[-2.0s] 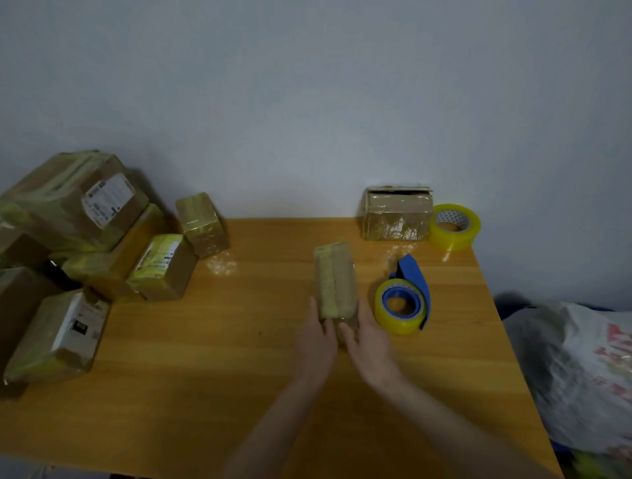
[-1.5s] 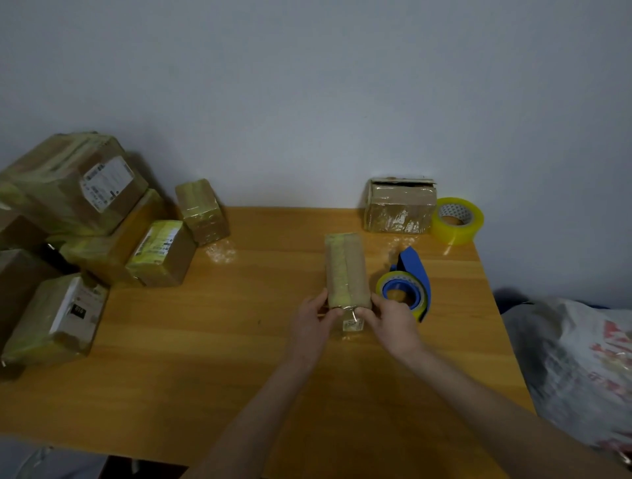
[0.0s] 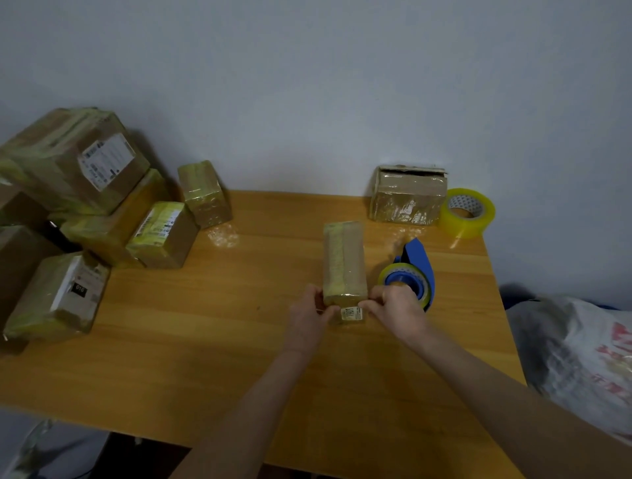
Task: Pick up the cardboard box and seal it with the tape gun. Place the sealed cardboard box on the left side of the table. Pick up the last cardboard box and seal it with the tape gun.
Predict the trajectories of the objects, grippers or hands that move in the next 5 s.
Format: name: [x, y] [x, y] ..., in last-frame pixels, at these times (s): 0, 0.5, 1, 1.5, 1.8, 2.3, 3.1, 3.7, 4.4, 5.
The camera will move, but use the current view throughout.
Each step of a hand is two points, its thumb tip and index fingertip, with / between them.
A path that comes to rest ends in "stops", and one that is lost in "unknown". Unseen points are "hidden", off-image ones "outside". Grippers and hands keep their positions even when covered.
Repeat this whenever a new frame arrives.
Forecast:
long cardboard box with white labels: [345, 270] [348, 267] [353, 265] [325, 244] [246, 235] [193, 240] [184, 244] stops
small cardboard box with top flaps: [408, 195] [408, 195] [408, 195] [408, 195] [408, 195] [408, 195] [408, 195] [408, 195] [410, 191] [379, 213]
left hand: [339, 307]/[324, 297] [345, 295]/[323, 261] [345, 272]/[343, 261] [306, 248]/[305, 237] [221, 238]/[217, 225] [159, 238]/[168, 229] [211, 215]/[220, 201] [384, 240]/[373, 235] [393, 195]/[386, 191] [362, 187]/[339, 181]
right hand: [359, 300]/[368, 305] [346, 290]/[367, 275] [359, 270]/[369, 268] [310, 256]/[330, 245] [221, 254]/[246, 235] [172, 244]/[196, 237] [238, 228]/[265, 206] [407, 230]/[429, 209] [428, 204]/[453, 191] [407, 199]/[420, 200]

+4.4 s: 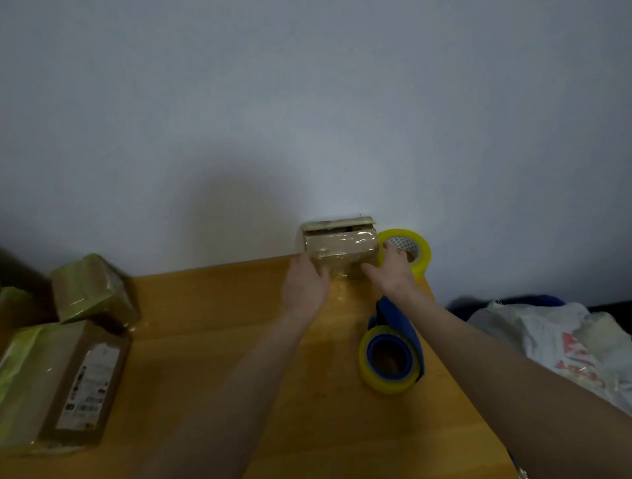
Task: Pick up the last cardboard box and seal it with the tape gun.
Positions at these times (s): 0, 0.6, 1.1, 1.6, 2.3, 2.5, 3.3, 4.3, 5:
small cardboard box with top flaps: [341, 248] [312, 284] [321, 404] [327, 430] [329, 436] [329, 437] [330, 453] [321, 478] [321, 478]
blue tape gun with yellow tape roll: [391, 349] [391, 349] [391, 349] [391, 349] [384, 338] [384, 334] [365, 338] [352, 377] [367, 382]
left hand: [322, 263]/[313, 257] [284, 265]/[257, 258] [290, 416]/[269, 382] [297, 444]/[273, 405] [323, 459]/[313, 402] [322, 462]/[312, 405] [316, 467]/[305, 408] [272, 415]/[274, 432] [241, 433]/[240, 455]
right hand: [362, 264]/[385, 242] [337, 269]/[352, 262] [352, 412]/[354, 361] [350, 457]/[353, 395] [365, 368]/[381, 342] [384, 353]/[413, 339] [365, 391]/[365, 352] [363, 452]/[352, 406] [374, 455]/[351, 399]

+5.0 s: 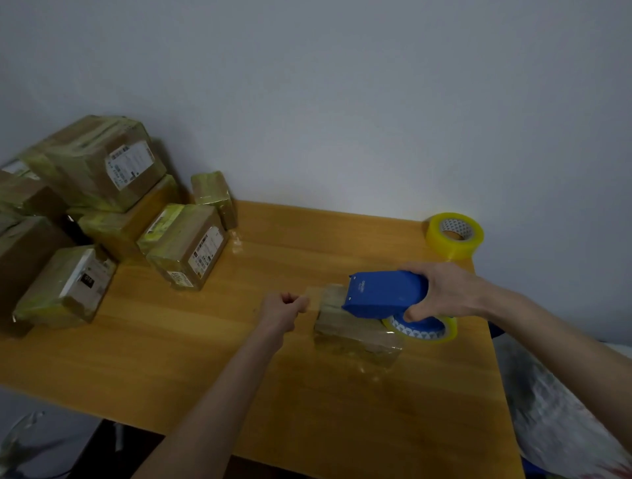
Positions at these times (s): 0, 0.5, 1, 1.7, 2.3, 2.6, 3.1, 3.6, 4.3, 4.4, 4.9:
small cardboard box with top flaps: [357, 331] [357, 331] [363, 329] [356, 321] [358, 318] [356, 315] [354, 314] [347, 309] stops
blue tape gun with yellow tape roll: [402, 303] [396, 300] [393, 299] [381, 293] [417, 311] [416, 310] [414, 312] [429, 330] [434, 337] [448, 344] [428, 334]
left hand: [306, 296]/[302, 308] [317, 297]/[313, 299] [342, 326]/[332, 282] [330, 318]/[334, 282] [329, 319]/[335, 281] [334, 317]/[346, 279] [345, 321]/[356, 283] [333, 318]/[346, 281] [349, 328]/[368, 290] [351, 327]/[368, 289] [358, 333]/[377, 296]
right hand: [402, 316]/[394, 284] [389, 309]/[389, 279] [384, 307]/[387, 276] [369, 297]/[374, 266] [416, 324]/[411, 288] [416, 324]/[412, 287] [416, 323]/[411, 290] [439, 350]/[424, 305] [442, 356]/[433, 314] [453, 362]/[442, 318] [425, 343]/[420, 321]

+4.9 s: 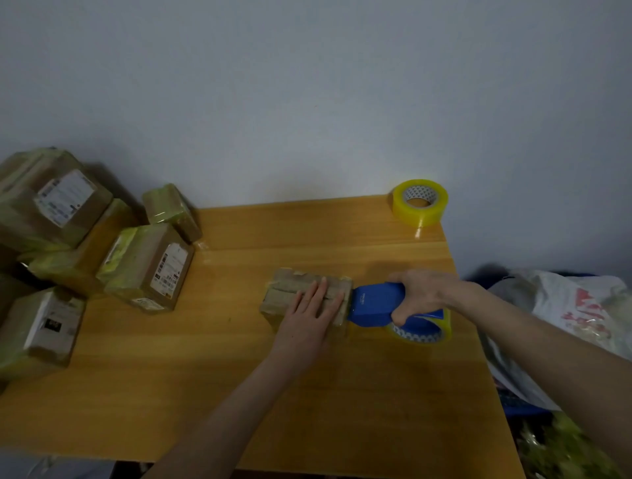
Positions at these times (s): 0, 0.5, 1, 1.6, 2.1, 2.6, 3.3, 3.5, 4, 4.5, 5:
small cardboard box with top flaps: [307, 303] [308, 304] [318, 287] [320, 282] [313, 284] [313, 284] [313, 284] [313, 284] [313, 284] [318, 282] [319, 280]
blue tape gun with yellow tape roll: [399, 311] [415, 316] [406, 275] [397, 272] [383, 279] [359, 290] [381, 301] [381, 301] [381, 305] [381, 309] [402, 313]
left hand: [330, 325]/[339, 285] [338, 330]/[341, 288] [339, 312]/[342, 275] [316, 315]/[332, 269] [324, 259]/[334, 284] [307, 280]/[309, 289] [271, 295]/[273, 307] [274, 296]/[275, 308] [284, 301]/[285, 313] [299, 318]/[309, 289] [308, 329]/[322, 287]
right hand: [394, 323]/[388, 301] [401, 325]/[407, 305] [395, 276]/[401, 260] [398, 290]/[393, 255] [395, 307]/[378, 266] [368, 314]/[344, 262] [389, 317]/[367, 278] [389, 317]/[368, 279] [386, 321]/[367, 284] [381, 328]/[371, 287] [403, 331]/[385, 284]

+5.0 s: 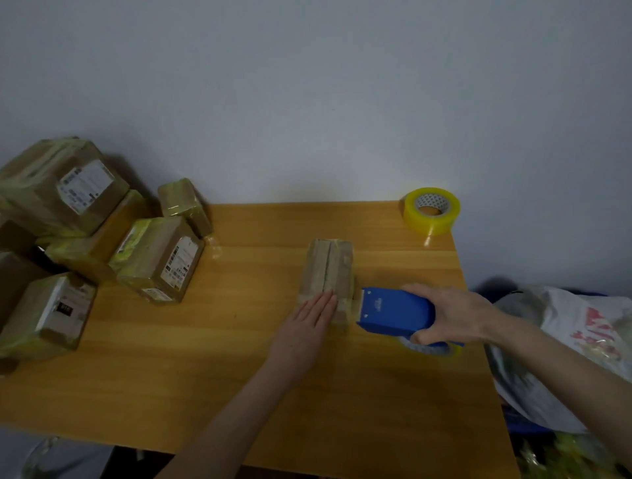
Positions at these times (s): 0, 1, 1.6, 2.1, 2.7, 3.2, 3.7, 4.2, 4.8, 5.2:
small cardboard box with top flaps: [327, 281] [324, 280] [322, 279] [323, 278] [324, 278] [323, 274] [325, 272] [311, 281] [322, 293] [333, 287]
blue tape gun with yellow tape roll: [408, 319] [410, 295] [387, 288] [399, 290] stops
left hand: [313, 329]/[330, 288] [321, 328]/[336, 288] [301, 308]/[300, 273] [306, 300]/[298, 282] [312, 304]/[303, 294] [318, 307]/[307, 263] [311, 306]/[299, 263] [323, 284]/[299, 256] [319, 295]/[302, 267] [349, 315]/[342, 269]
right hand: [408, 338]/[393, 290] [389, 299]/[400, 282] [395, 263]/[405, 285] [324, 303]/[344, 276] [341, 303]/[350, 279] [326, 302]/[332, 268] [328, 301]/[332, 268] [297, 339]/[291, 324] [332, 298]/[342, 291] [391, 287]/[420, 273]

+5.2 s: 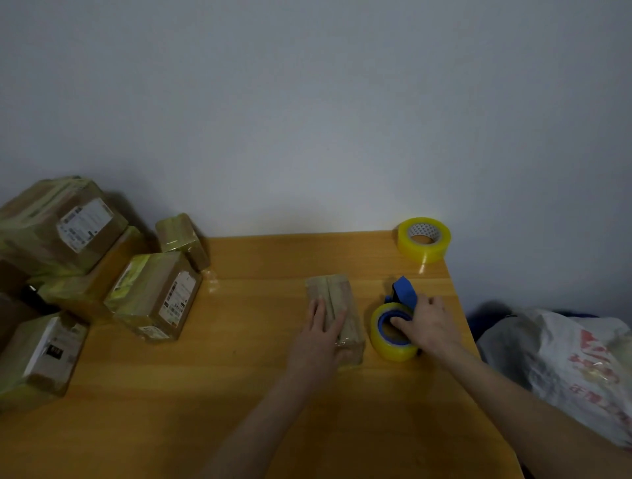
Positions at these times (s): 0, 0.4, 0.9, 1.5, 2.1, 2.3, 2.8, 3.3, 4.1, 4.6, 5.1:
blue tape gun with yellow tape roll: [397, 322] [396, 321] [399, 292] [394, 297] [405, 324] [409, 328] [410, 321] [398, 333] [400, 338] [427, 348] [409, 356]
left hand: [352, 347]/[342, 301] [336, 342]/[337, 295] [338, 346]/[336, 294] [334, 272]/[338, 291] [291, 321]/[292, 332] [294, 325]/[294, 336] [287, 324]/[288, 335] [293, 331]/[294, 343] [318, 354]/[340, 313] stops
right hand: [392, 317]/[419, 302] [404, 322]/[415, 332] [392, 294]/[401, 289] [394, 326]/[390, 284] [413, 342]/[390, 299] [415, 344]/[393, 301] [419, 340]/[401, 302] [406, 351]/[387, 314] [399, 358]/[382, 308] [431, 370]/[408, 319] [393, 365]/[390, 341]

